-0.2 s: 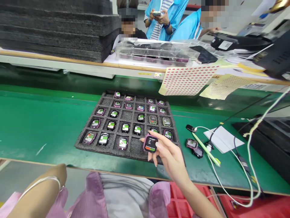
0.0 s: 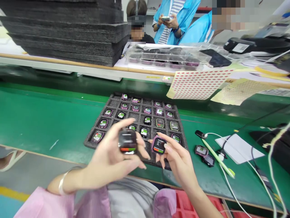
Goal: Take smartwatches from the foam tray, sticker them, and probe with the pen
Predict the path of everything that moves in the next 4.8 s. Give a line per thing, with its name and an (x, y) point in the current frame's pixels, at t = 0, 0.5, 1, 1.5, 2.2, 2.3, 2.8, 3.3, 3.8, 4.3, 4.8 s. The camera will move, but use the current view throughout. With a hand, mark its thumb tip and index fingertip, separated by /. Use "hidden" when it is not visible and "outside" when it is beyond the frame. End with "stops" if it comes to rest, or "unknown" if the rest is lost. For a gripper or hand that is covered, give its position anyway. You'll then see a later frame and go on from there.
black foam tray of smartwatches: (140, 127) (140, 127) (140, 127) (140, 127) (140, 127) (140, 127) (140, 127) (139, 128) (91, 95) stops
purple smartwatch: (159, 145) (161, 145) (160, 144) (160, 149) (158, 150) (158, 151) (160, 154) (155, 148) (155, 148) hidden hidden
black smartwatch: (128, 141) (138, 143) (138, 141) (138, 143) (137, 143) (137, 144) (145, 149) (137, 142) (137, 142) hidden hidden
dark purple smartwatch with green and white screen: (201, 150) (201, 150) (201, 150) (201, 150) (201, 150) (201, 150) (201, 150) (201, 150) (201, 150) (201, 150) (198, 158)
black smartwatch with white screen: (208, 160) (208, 160) (208, 160) (208, 160) (208, 160) (208, 160) (208, 160) (208, 160) (208, 160) (208, 160) (212, 166)
left hand: (142, 157)/(137, 124) (145, 148)/(146, 127) (146, 151)/(145, 127) (146, 149)/(145, 129) (146, 151)/(141, 126) (145, 150)/(140, 126) (147, 157)/(150, 140) (141, 162)/(135, 152) (50, 147)/(46, 140) (148, 161)/(160, 156) (206, 170)/(211, 160)
right hand: (164, 144)/(158, 134) (165, 143)/(159, 133) (160, 149)/(159, 133) (163, 148)/(159, 138) (156, 159)/(156, 139) (156, 160)/(157, 139) (161, 159)/(157, 145) (170, 130)/(175, 125) (82, 121)/(84, 112) (175, 155)/(171, 148) (218, 172)/(216, 160)

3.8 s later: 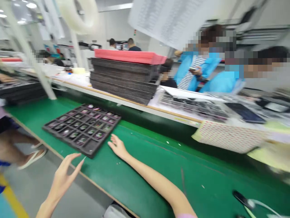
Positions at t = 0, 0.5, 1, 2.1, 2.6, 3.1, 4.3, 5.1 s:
dark purple smartwatch with green and white screen: outside outside outside (174, 195) stops
black smartwatch with white screen: outside outside outside (194, 208) (194, 208) (188, 199) (185, 202) (185, 202)
left hand: (85, 162)/(83, 155) (173, 215)/(187, 214) outside (210, 151)/(211, 148) (210, 156)/(206, 150) (208, 150)/(205, 147) (210, 149)/(211, 148) (189, 154)/(190, 144)
right hand: (109, 143)/(112, 135) outside/(200, 208) outside (210, 149)/(208, 145) (209, 156)/(208, 155) (194, 192)/(191, 194) (210, 146)/(208, 141) (190, 172)/(189, 174)

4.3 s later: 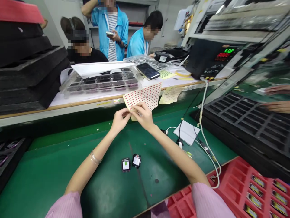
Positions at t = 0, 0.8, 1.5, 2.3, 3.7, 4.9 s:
dark purple smartwatch with green and white screen: (126, 165) (126, 165) (124, 163) (120, 164) hidden (116, 162)
black smartwatch with white screen: (137, 160) (137, 160) (137, 160) (137, 160) (128, 162) (127, 163)
light green pen: (187, 153) (187, 153) (187, 153) (163, 143) (142, 149) (136, 146)
left hand: (133, 113)/(134, 111) (123, 127)/(122, 116) (114, 143)/(116, 137) (126, 172)/(123, 156) (130, 166)/(127, 160) (119, 167)/(115, 156)
right hand: (132, 111)/(129, 107) (125, 145)/(127, 146) (121, 164)/(122, 164) (166, 137)/(159, 129) (128, 155)/(131, 158) (122, 151)/(123, 150)

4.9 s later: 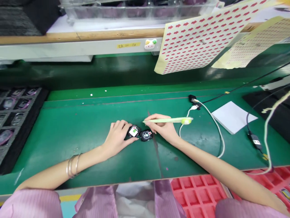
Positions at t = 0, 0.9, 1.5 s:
light green pen: (168, 121) (153, 116) (168, 143)
right hand: (145, 122)/(145, 121) (134, 123)/(138, 126) (146, 137)/(142, 128)

